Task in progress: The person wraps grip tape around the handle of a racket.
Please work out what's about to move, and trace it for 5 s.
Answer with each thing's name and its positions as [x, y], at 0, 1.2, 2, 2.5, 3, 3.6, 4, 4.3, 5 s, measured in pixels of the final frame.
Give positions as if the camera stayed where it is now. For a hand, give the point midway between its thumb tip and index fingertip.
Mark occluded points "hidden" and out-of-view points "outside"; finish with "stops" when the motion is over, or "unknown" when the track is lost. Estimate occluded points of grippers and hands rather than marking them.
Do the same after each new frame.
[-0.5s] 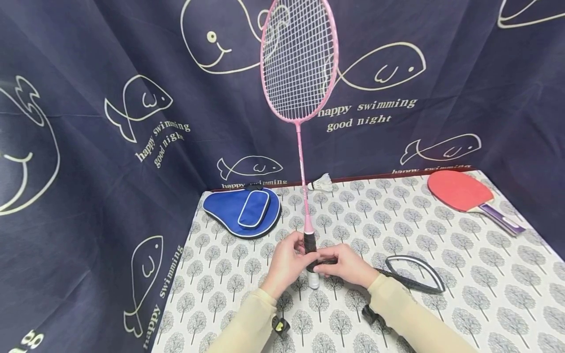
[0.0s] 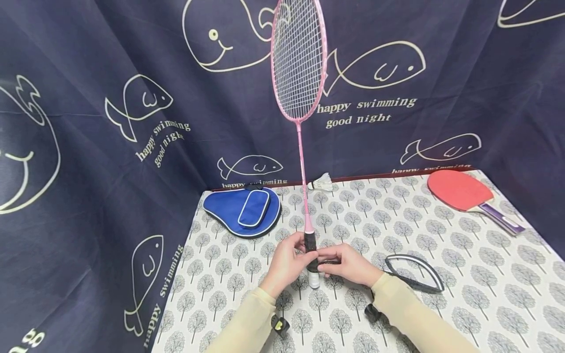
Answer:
pink badminton racket: [299, 127] [302, 126] [303, 126] [299, 127] [300, 126] [307, 126] [307, 127] [312, 127] [306, 127]

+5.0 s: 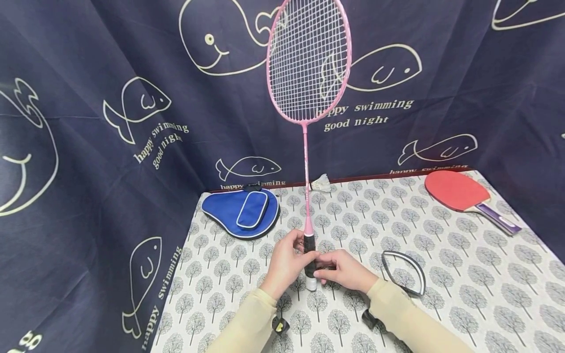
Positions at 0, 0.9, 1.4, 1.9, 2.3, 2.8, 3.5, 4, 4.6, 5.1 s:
black grip tape: [399, 285] [387, 273] [386, 271] [384, 270] [383, 268] stops

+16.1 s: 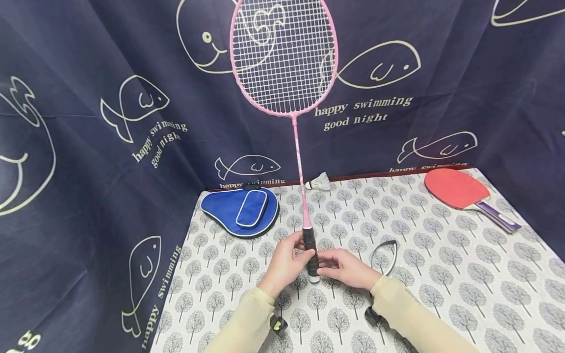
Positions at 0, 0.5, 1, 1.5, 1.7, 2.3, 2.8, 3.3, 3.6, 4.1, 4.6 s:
pink badminton racket: [295, 120] [302, 116] [298, 114] [293, 112] [294, 111] [302, 111] [300, 111] stops

